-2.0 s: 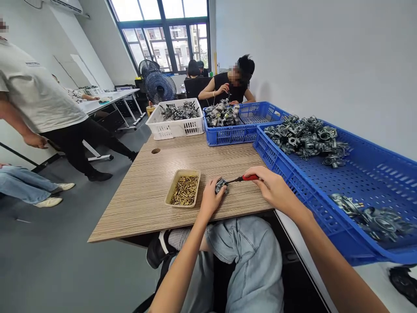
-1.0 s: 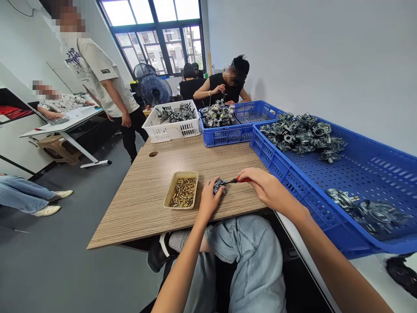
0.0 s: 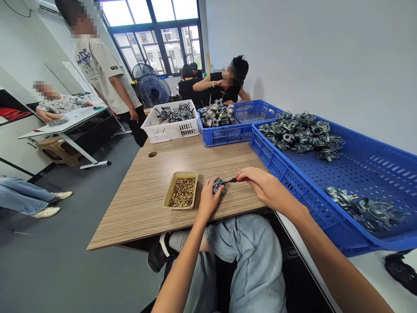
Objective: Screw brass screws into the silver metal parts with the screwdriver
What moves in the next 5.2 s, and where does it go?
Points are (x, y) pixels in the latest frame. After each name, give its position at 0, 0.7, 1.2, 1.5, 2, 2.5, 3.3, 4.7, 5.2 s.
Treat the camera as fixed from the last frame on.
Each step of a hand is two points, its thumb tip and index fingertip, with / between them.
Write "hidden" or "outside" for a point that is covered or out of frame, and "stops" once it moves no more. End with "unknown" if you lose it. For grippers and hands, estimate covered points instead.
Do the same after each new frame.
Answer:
right hand: (250, 180)/(237, 182) (248, 181)/(238, 178) (244, 180)/(244, 178) (242, 179)/(250, 182) (243, 178)/(254, 185) (243, 186)/(242, 181) (239, 181)/(250, 181) (238, 181)/(248, 180) (241, 187)/(241, 181)

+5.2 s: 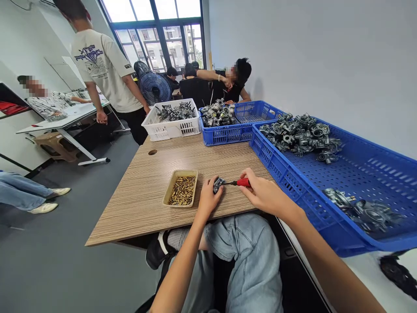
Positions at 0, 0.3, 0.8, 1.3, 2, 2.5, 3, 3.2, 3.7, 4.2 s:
red and black screwdriver: (239, 183) (240, 182) (240, 182) (239, 183) (240, 180) (239, 181) (239, 180) (239, 180) (242, 189) (238, 191)
silver metal part: (218, 184) (218, 184) (218, 184) (218, 184) (218, 184) (218, 184) (218, 183) (219, 185) (219, 194) (219, 195)
left hand: (221, 186)/(219, 176) (221, 186)/(219, 176) (221, 186)/(219, 176) (221, 187)/(219, 175) (221, 187)/(219, 175) (221, 187)/(219, 175) (221, 187)/(219, 175) (221, 189)/(220, 178) (222, 197)/(219, 184) (223, 198)/(219, 184)
right hand: (242, 186)/(242, 181) (244, 184)/(245, 182) (240, 180)/(252, 183) (242, 188)/(241, 180) (241, 181)/(251, 179) (241, 183)/(244, 176) (242, 183)/(245, 180) (241, 183)/(247, 180) (240, 182)/(253, 192) (245, 194)/(242, 189)

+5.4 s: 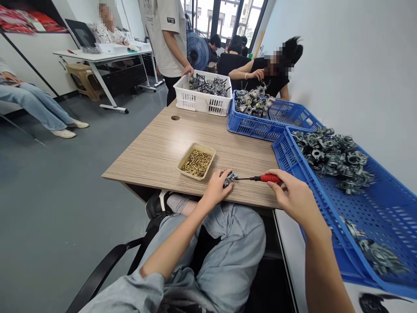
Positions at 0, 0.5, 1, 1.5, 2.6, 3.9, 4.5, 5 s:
right hand: (271, 182)/(265, 176) (269, 184)/(257, 181) (269, 185)/(256, 182) (263, 186)/(255, 181) (271, 187)/(256, 184) (273, 190)/(254, 183) (263, 186)/(257, 183) (271, 183)/(270, 181)

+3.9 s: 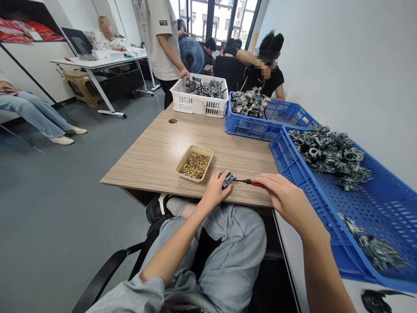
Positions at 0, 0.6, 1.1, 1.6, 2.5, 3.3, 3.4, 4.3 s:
left hand: (230, 184)/(231, 171) (231, 185)/(231, 171) (233, 185)/(225, 165) (228, 179)/(225, 168) stops
right hand: (270, 190)/(252, 184) (260, 186)/(255, 183) (269, 183)/(268, 181) (266, 182)/(265, 179) (263, 184)/(260, 178) (264, 182)/(259, 178) (264, 182)/(258, 178) (256, 184)/(255, 183)

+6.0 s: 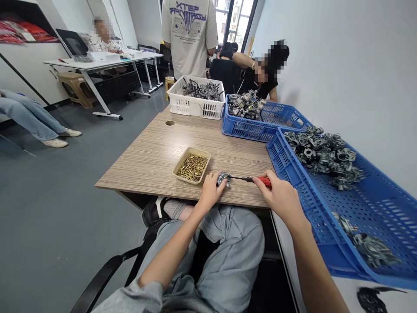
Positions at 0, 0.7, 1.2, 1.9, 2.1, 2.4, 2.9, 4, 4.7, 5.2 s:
red and black screwdriver: (253, 180) (254, 179) (250, 183) (253, 182) (256, 180) (262, 179) (262, 178) (255, 181) stops
right hand: (255, 180)/(260, 182) (257, 179)/(262, 182) (251, 183)/(258, 185) (253, 181)/(260, 185) (258, 179)/(265, 184) (265, 177)/(271, 182) (264, 177)/(271, 182) (258, 179)/(264, 184) (258, 178)/(263, 182) (261, 182)/(262, 182)

